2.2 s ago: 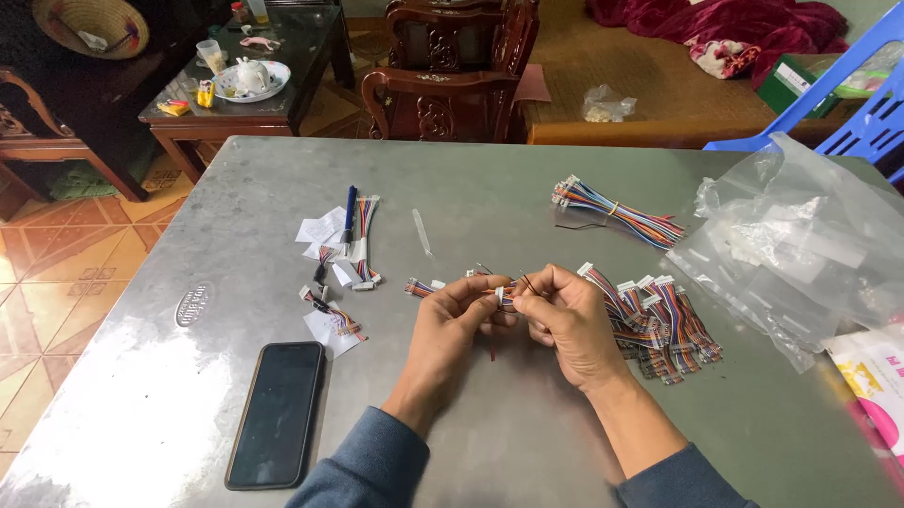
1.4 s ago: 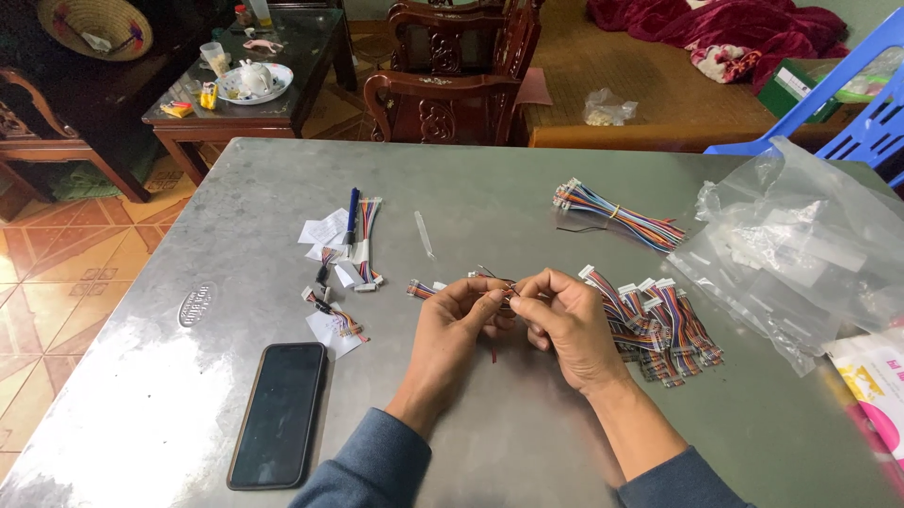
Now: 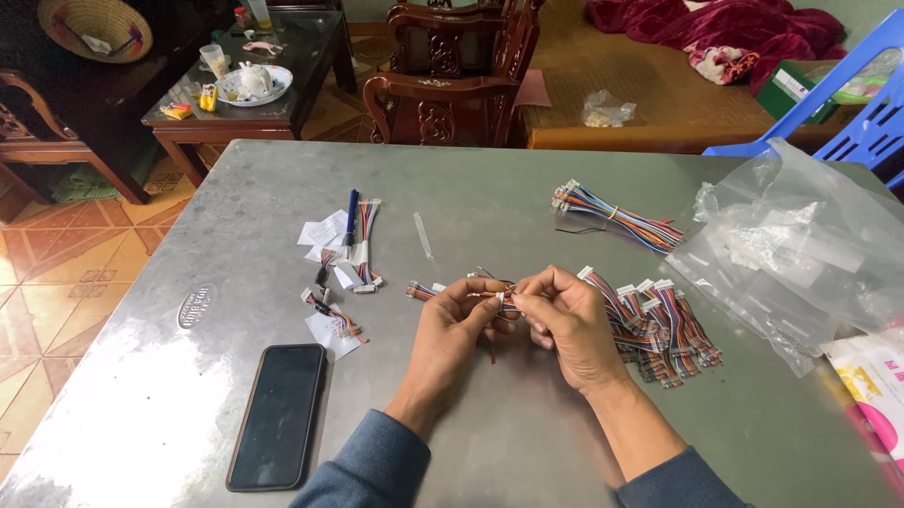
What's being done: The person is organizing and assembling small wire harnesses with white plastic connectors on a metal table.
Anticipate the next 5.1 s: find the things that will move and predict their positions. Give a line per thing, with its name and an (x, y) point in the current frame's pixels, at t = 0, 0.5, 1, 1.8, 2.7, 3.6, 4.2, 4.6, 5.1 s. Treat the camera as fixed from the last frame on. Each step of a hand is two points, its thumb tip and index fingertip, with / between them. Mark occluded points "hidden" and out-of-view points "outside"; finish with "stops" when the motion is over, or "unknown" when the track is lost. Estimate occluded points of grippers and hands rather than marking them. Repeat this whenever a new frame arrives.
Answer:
short multicolored wire harness: (516, 299) (515, 301) (516, 301) (577, 287) hidden hidden hidden hidden hidden
short multicolored wire harness: (422, 292) (422, 292) (422, 292) (447, 296) (473, 291) (529, 293) (522, 289) (520, 286) (541, 286)
left hand: (499, 302)/(507, 287) (501, 301)/(509, 289) (500, 301)/(510, 290) (442, 313)/(444, 277) (460, 300)/(477, 291) (532, 329)/(509, 303) (505, 308)/(511, 315) (506, 306)/(514, 309) (491, 330)/(481, 319)
right hand: (512, 299)/(524, 302) (515, 307)/(523, 310) (512, 308)/(522, 309) (557, 281)/(563, 273) (514, 289)/(511, 294) (511, 283)/(517, 290) (511, 281)/(518, 298) (511, 279)/(519, 280) (523, 279)/(527, 282)

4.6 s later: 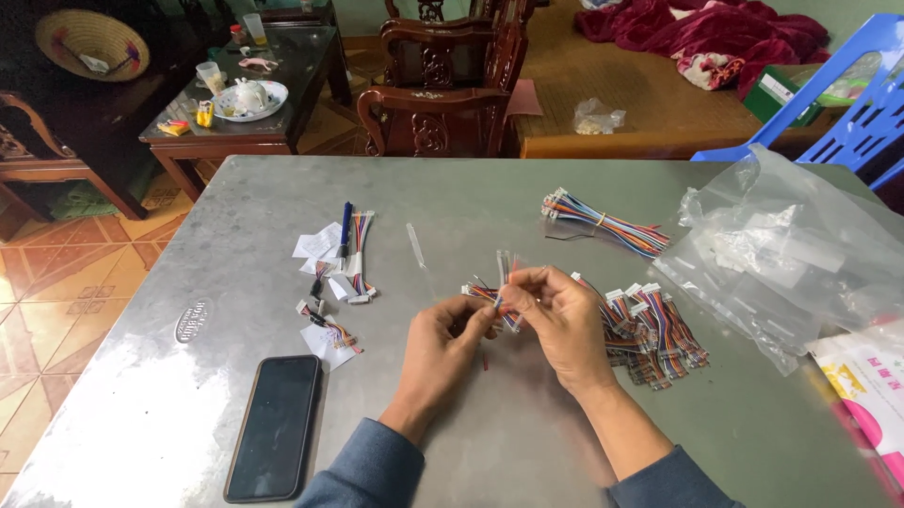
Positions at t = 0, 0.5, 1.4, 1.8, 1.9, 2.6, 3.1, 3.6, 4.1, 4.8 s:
short multicolored wire harness: (508, 294) (529, 293) (527, 294) (515, 296) (514, 294) (507, 298) (510, 300) stops
white plastic connector housing: hidden (464, 332) hidden hidden hidden (476, 293) (482, 296) (480, 298) (487, 301) (491, 301)
left hand: (495, 313)/(504, 316) (483, 337)/(473, 327) (448, 315)/(456, 312) (480, 312)/(485, 300) (483, 311)/(484, 297) (473, 301)/(480, 279) (480, 303)/(489, 285) (478, 305)/(488, 286) (486, 310)/(493, 288) (485, 314)/(494, 289)
right hand: (500, 287)/(508, 287) (513, 287)/(516, 290) (509, 298)/(515, 295) (507, 303)/(506, 299) (506, 303)/(507, 297) (493, 309)/(497, 306) (494, 312)/(497, 307) (495, 309)/(496, 309) (503, 306)/(505, 302) (502, 311)/(508, 307)

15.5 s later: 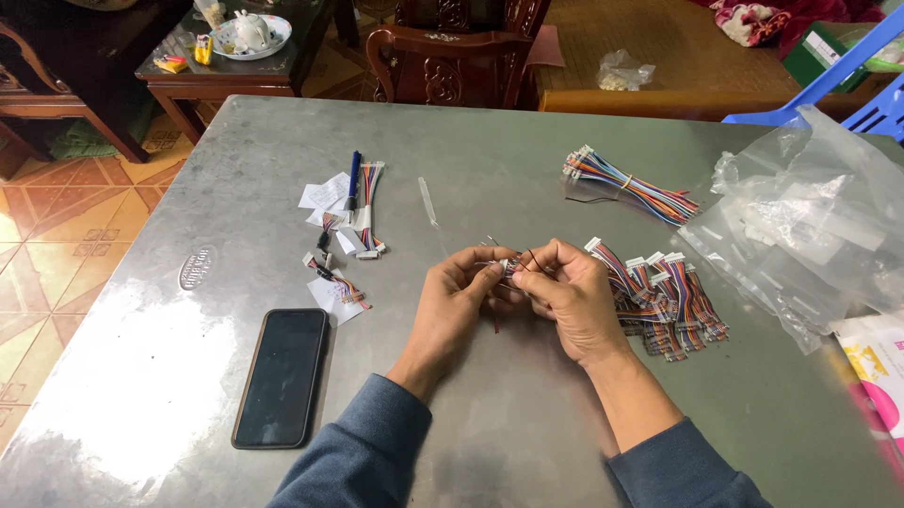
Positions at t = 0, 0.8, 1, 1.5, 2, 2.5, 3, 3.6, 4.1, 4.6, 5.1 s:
short multicolored wire harness: (521, 264) (523, 265) (521, 266) (520, 271) (527, 274) (518, 271) (515, 271) (517, 269) (580, 263) hidden hidden
white plastic connector housing: (506, 265) (505, 266) (505, 266) (505, 268) (505, 268) (505, 268) (505, 268) (509, 267) (558, 256) hidden hidden
left hand: (501, 267)/(514, 256) (503, 269)/(518, 258) (504, 270)/(518, 259) (504, 270)/(517, 258) (504, 269)/(516, 259) (503, 269)/(517, 259) (504, 271)/(519, 260) (500, 273)/(517, 261) (452, 237)/(466, 262) (436, 256)/(450, 239) (454, 271)/(466, 253)
right hand: (511, 276)/(523, 276) (517, 276)/(527, 276) (515, 277)/(526, 276) (523, 267)/(530, 266) (530, 254)/(533, 255) (521, 276)/(527, 277) (515, 278)/(524, 277) (515, 276)/(525, 276) (583, 254)/(593, 254) (530, 276)/(519, 271) (518, 284)/(513, 277)

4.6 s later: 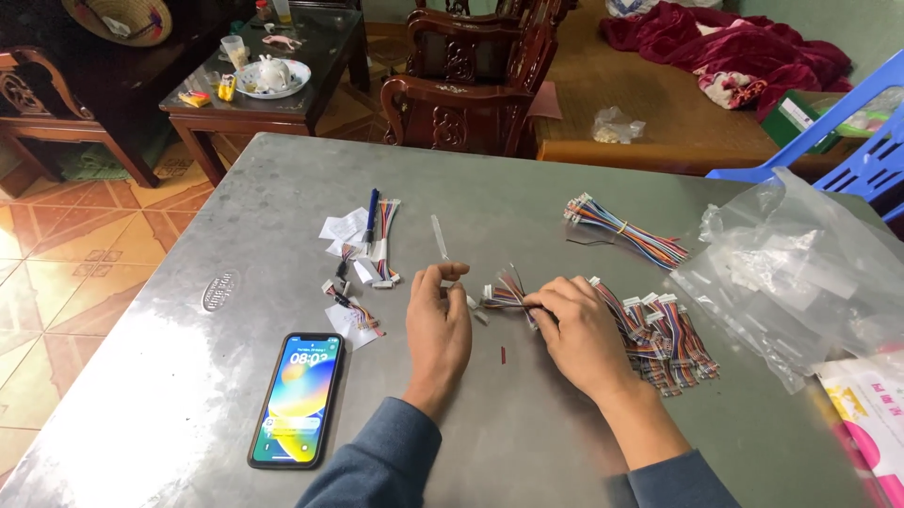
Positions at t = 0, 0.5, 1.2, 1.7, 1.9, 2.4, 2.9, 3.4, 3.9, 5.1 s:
short multicolored wire harness: (520, 295) (518, 298) (518, 284) (547, 297) (551, 296) (541, 287) (538, 290) (531, 292) stops
white plastic connector housing: (480, 316) (480, 316) (481, 322) (481, 325) (479, 329) (491, 310) (504, 289) stops
left hand: (450, 288)/(463, 273) (465, 303)/(477, 287) (495, 293)/(499, 297) (501, 326)/(479, 320) (495, 324)/(485, 323) (499, 288)/(507, 281) (504, 292)/(509, 284) (498, 289)/(506, 275) (498, 290)/(503, 279) (505, 294)/(510, 284)
right hand: (536, 311)/(526, 305) (524, 318)/(520, 311) (520, 292)/(522, 301) (534, 289)/(536, 290) (536, 289)/(537, 287) (526, 296)/(525, 296) (522, 297)/(526, 296) (514, 304)/(520, 303) stops

